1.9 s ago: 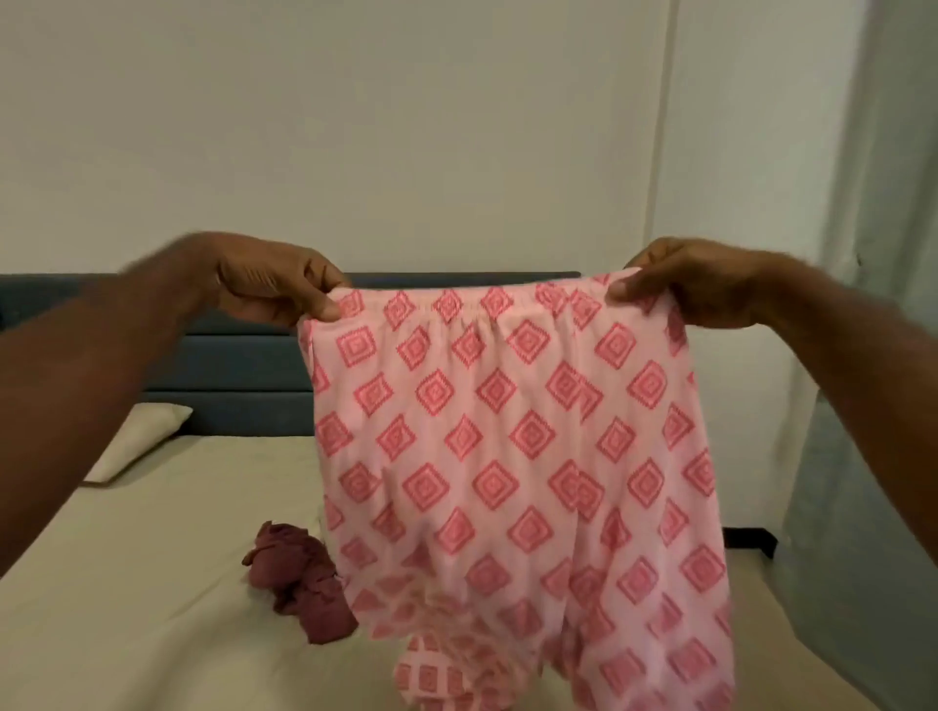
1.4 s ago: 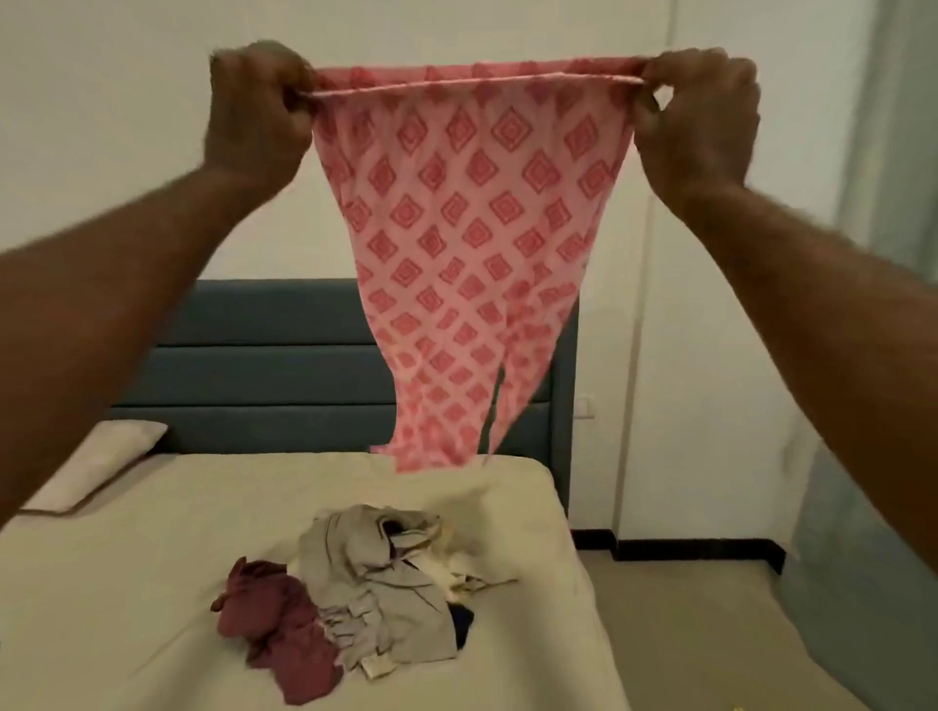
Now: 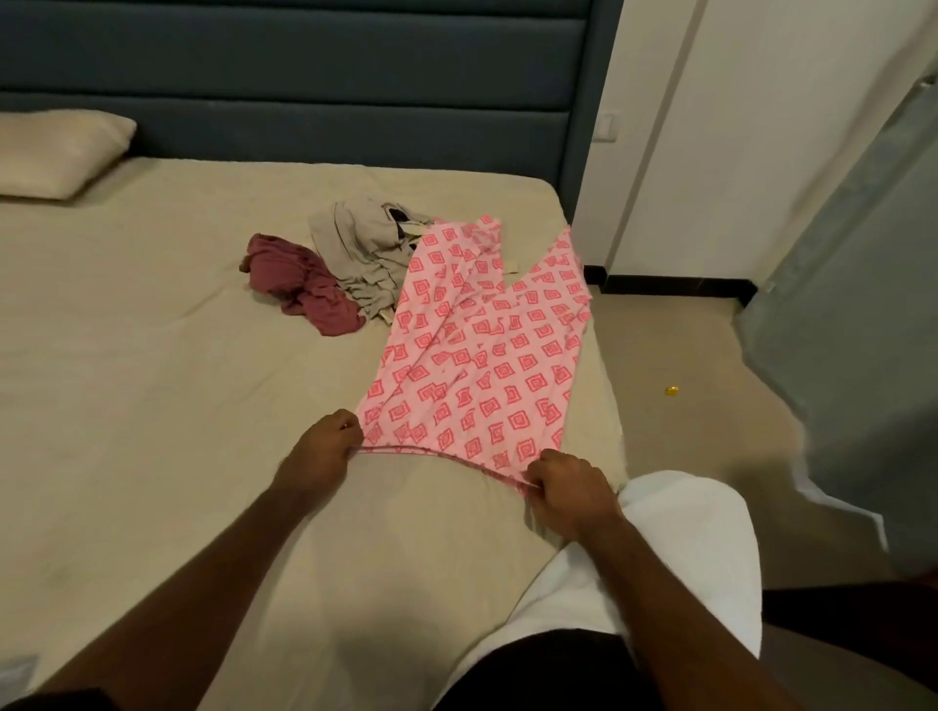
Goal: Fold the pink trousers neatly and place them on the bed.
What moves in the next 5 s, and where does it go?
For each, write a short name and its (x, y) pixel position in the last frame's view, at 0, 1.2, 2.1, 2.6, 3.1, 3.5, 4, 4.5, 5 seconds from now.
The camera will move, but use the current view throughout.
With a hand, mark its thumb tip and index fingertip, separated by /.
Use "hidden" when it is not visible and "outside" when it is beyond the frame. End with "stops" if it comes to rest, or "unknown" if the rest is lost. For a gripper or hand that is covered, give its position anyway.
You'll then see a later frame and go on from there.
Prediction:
pink diamond-patterned trousers: (481, 359) (422, 372) (412, 354) (384, 410) (376, 467) (345, 455) (376, 458) (380, 475) (384, 485)
left hand: (346, 451)/(354, 454) (291, 491)/(286, 475) (283, 471)/(274, 478) (167, 550)/(157, 549) (280, 473)/(282, 447) (447, 431)/(436, 430) (414, 369)/(415, 376) (415, 438)/(396, 388) (385, 398)/(392, 393)
right hand: (525, 483)/(530, 481) (419, 439)/(401, 444) (322, 442)/(313, 429) (405, 468)/(399, 449) (502, 368)/(502, 358) (500, 351)/(508, 354) (462, 248)/(460, 254) (522, 328)/(513, 322) (494, 322)/(485, 320)

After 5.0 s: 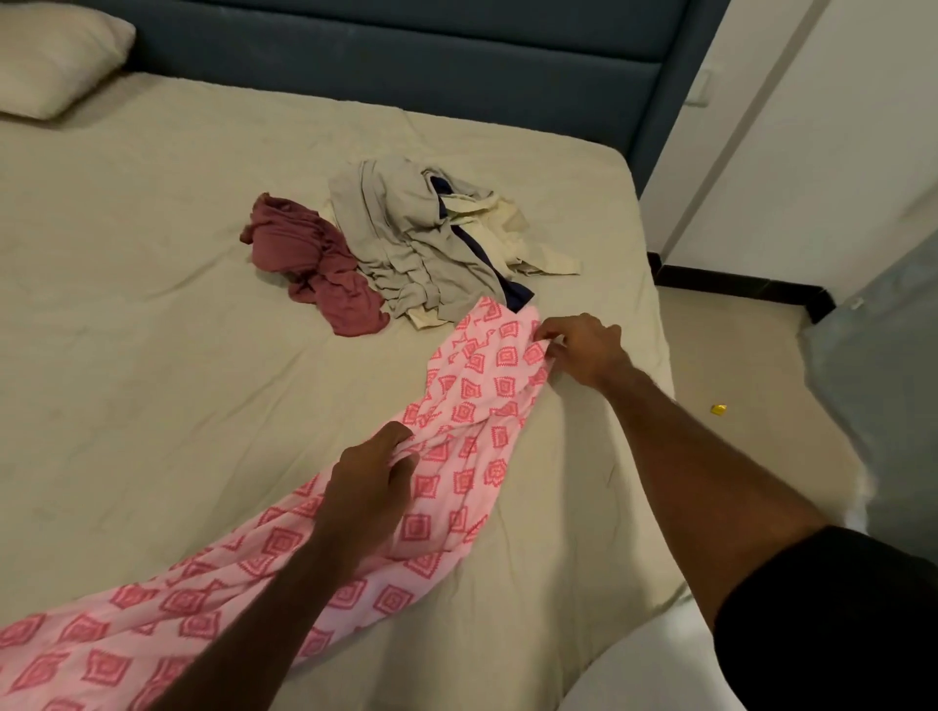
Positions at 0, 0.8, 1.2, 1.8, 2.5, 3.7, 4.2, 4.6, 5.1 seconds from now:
pink diamond-patterned trousers: (396, 550) (364, 536) (358, 530) (353, 538) (453, 495) (432, 506) (436, 497) (432, 488) (463, 472)
left hand: (407, 448)/(417, 441) (369, 465)/(369, 506) (307, 523)/(323, 545) (335, 513)/(331, 531) (194, 520)/(198, 523) (173, 542)/(142, 557) (164, 566)/(156, 567) (148, 575)/(138, 574) (214, 568)/(171, 596)
right hand: (548, 343)/(536, 338) (567, 269)/(567, 276) (522, 271)/(524, 276) (536, 313)/(555, 331) (488, 391)/(486, 385) (449, 410)/(444, 413) (432, 415)/(430, 421) (453, 393)/(461, 379) (311, 615)/(316, 561)

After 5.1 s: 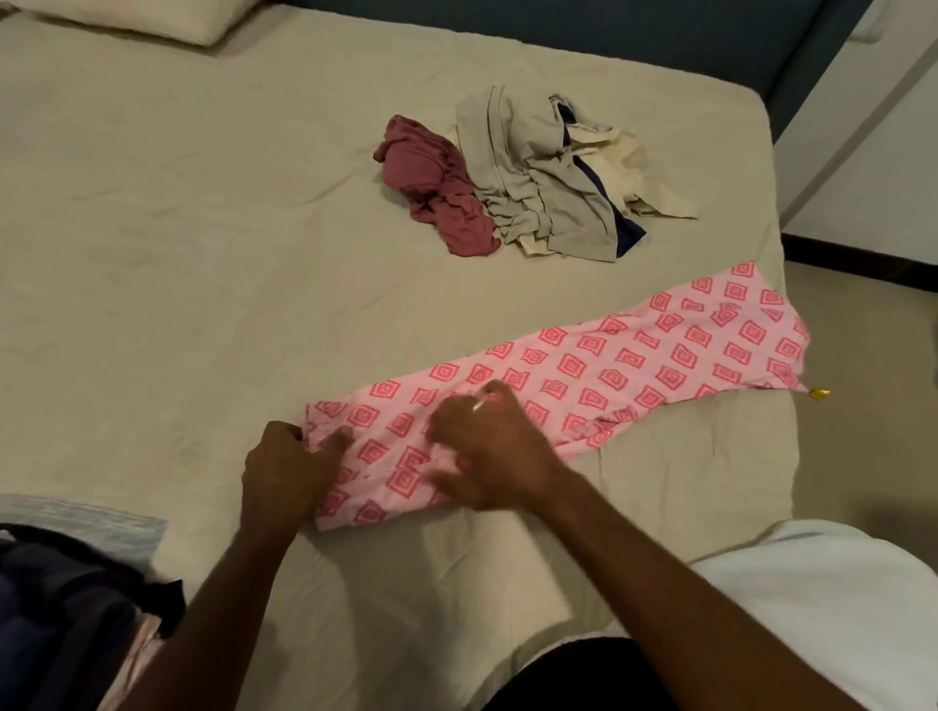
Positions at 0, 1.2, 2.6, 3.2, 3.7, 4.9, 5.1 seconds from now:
pink diamond-patterned trousers: (564, 384) (464, 424) (607, 390) (563, 391) (560, 409) outside outside
left hand: (351, 424)/(314, 443) (361, 312)/(402, 339) (624, 453)/(587, 348) (490, 403)/(491, 441) (538, 401)/(525, 430) outside outside
right hand: (431, 471)/(434, 433) (454, 351)/(433, 353) (713, 344)/(709, 332) (531, 479)/(520, 421) (619, 385)/(633, 381) outside outside

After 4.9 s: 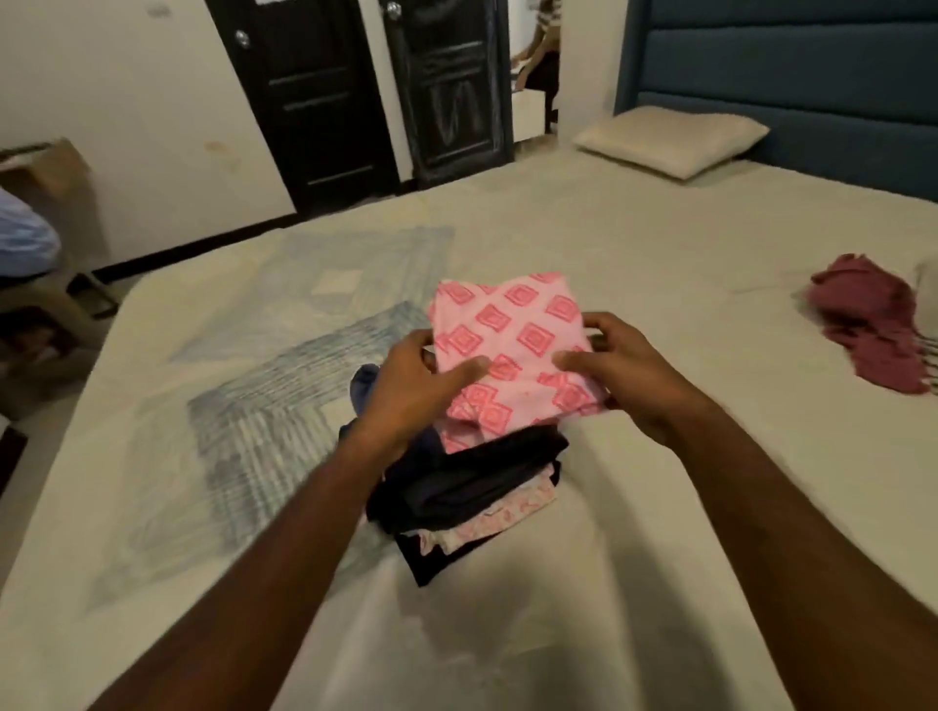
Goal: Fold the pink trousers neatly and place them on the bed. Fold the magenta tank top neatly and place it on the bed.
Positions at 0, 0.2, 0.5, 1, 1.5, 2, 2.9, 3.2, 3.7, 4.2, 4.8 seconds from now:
pink diamond-patterned trousers: (513, 352) (445, 378) (452, 397) (457, 393) hidden hidden hidden hidden hidden hidden hidden
magenta tank top: (872, 315) (872, 315) (872, 315) (872, 315) (872, 315) (872, 315) (924, 476) (926, 505) (911, 554) (854, 624) outside
left hand: (488, 365)/(458, 345) (432, 377)/(402, 361) (449, 365)/(409, 336) (801, 366)/(773, 366) (910, 389)/(891, 392) (867, 378)/(877, 380) (920, 534)/(914, 547) (921, 567)/(912, 546) (902, 644)/(915, 639) (894, 520)/(901, 503) outside
right hand: (557, 359)/(561, 326) (496, 371)/(505, 336) (526, 395)/(524, 383) (794, 389)/(785, 396) outside (908, 402)/(892, 390) outside outside (933, 578)/outside outside outside

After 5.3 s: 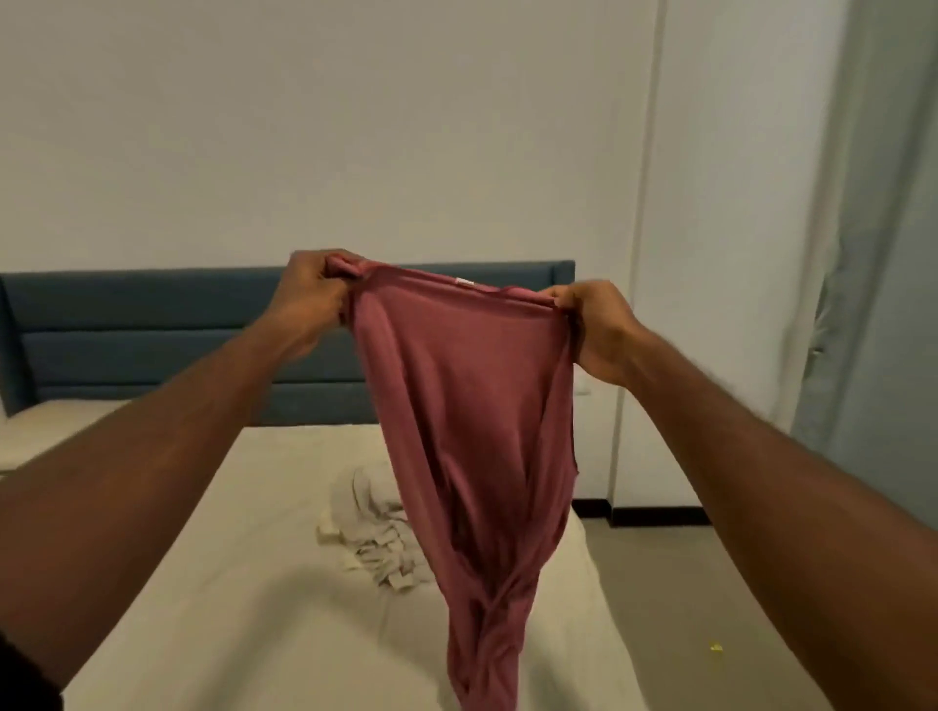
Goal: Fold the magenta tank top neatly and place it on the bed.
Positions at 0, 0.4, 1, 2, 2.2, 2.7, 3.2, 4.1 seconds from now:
magenta tank top: (476, 447) (438, 396) (465, 448) (389, 408) (402, 516) (453, 672) (452, 680) outside
left hand: (357, 292)/(373, 279) (295, 162)/(309, 155) (261, 118)/(282, 116) (191, 22)/outside (311, 314)/(279, 222) (369, 547)/(376, 547) (413, 554)/(395, 527) outside
right hand: (556, 318)/(528, 311) (579, 231)/(575, 234) (598, 182)/(589, 130) outside (540, 269)/(537, 249) (532, 543)/(530, 546) (521, 562)/(524, 553) outside

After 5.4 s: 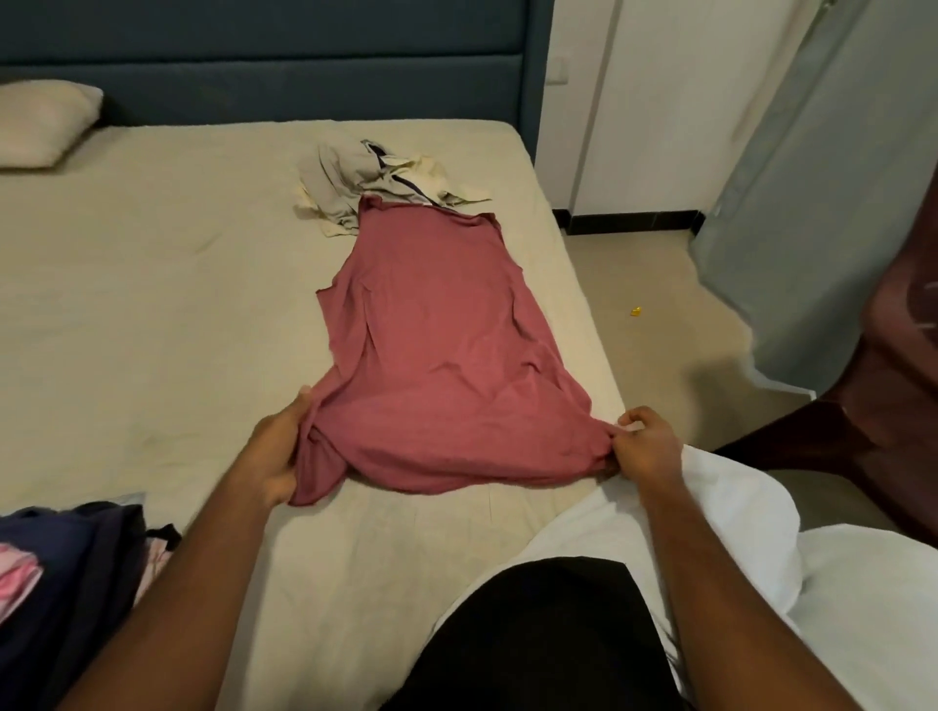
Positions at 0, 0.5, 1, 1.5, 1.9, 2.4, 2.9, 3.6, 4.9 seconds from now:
magenta tank top: (444, 359) (440, 374) (439, 396) (443, 379) (427, 387) (413, 358) (396, 367) (423, 344) (475, 366)
left hand: (318, 391)/(340, 405) (295, 461)/(280, 463) (306, 472)/(256, 473) (316, 437)/(295, 446) (279, 441)/(258, 454) (266, 469)/(269, 476) (218, 469)/(218, 477) (314, 446)/(308, 413) (634, 498)/(627, 450)
right hand: (605, 428)/(616, 430) (606, 432)/(620, 444) (613, 423)/(631, 433) (584, 389)/(597, 382) (367, 313)/(365, 323) (308, 310)/(335, 297) (285, 277)/(291, 281) (325, 284)/(324, 284) (629, 430)/(631, 432)

